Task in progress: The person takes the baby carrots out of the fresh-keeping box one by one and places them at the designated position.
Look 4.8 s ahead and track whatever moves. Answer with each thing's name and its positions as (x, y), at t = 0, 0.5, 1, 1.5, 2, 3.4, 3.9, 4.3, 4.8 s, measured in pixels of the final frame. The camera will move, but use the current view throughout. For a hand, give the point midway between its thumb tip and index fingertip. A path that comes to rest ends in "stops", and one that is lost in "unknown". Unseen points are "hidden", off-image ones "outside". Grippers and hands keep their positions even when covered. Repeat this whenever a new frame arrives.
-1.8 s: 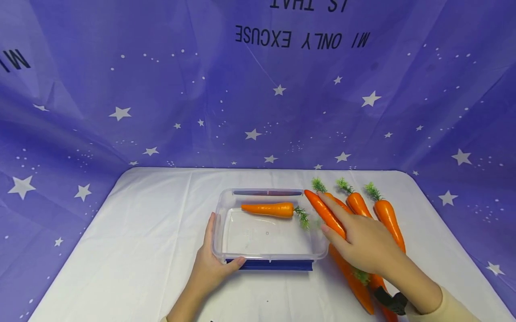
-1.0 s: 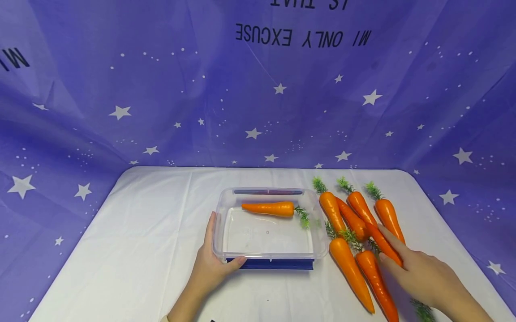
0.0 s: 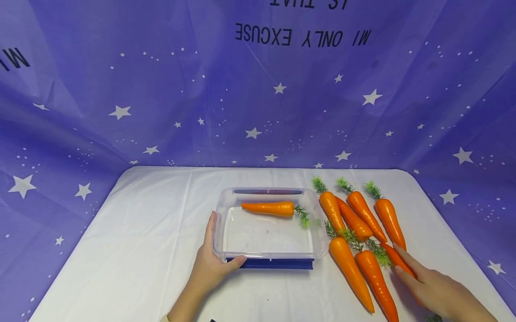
dark orange toy carrot: (402, 267) (402, 270) (400, 272) (397, 271) (391, 266) stops
right hand: (394, 260) (395, 264) (394, 267) (393, 268) (388, 248) (262, 208) (259, 213) (259, 216) (260, 217)

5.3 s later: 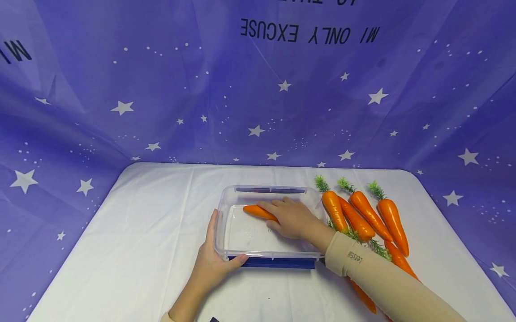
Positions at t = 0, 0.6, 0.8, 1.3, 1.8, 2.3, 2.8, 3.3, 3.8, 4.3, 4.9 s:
light orange toy carrot: (268, 215) (268, 212) (268, 211) (276, 209) (331, 218) (411, 249) (429, 257) (431, 262) (434, 267) (432, 271) (431, 272)
right hand: (260, 214) (259, 208) (260, 207) (268, 204) (322, 213) (403, 242) (422, 250) (424, 257) (429, 266) (424, 267) (424, 267)

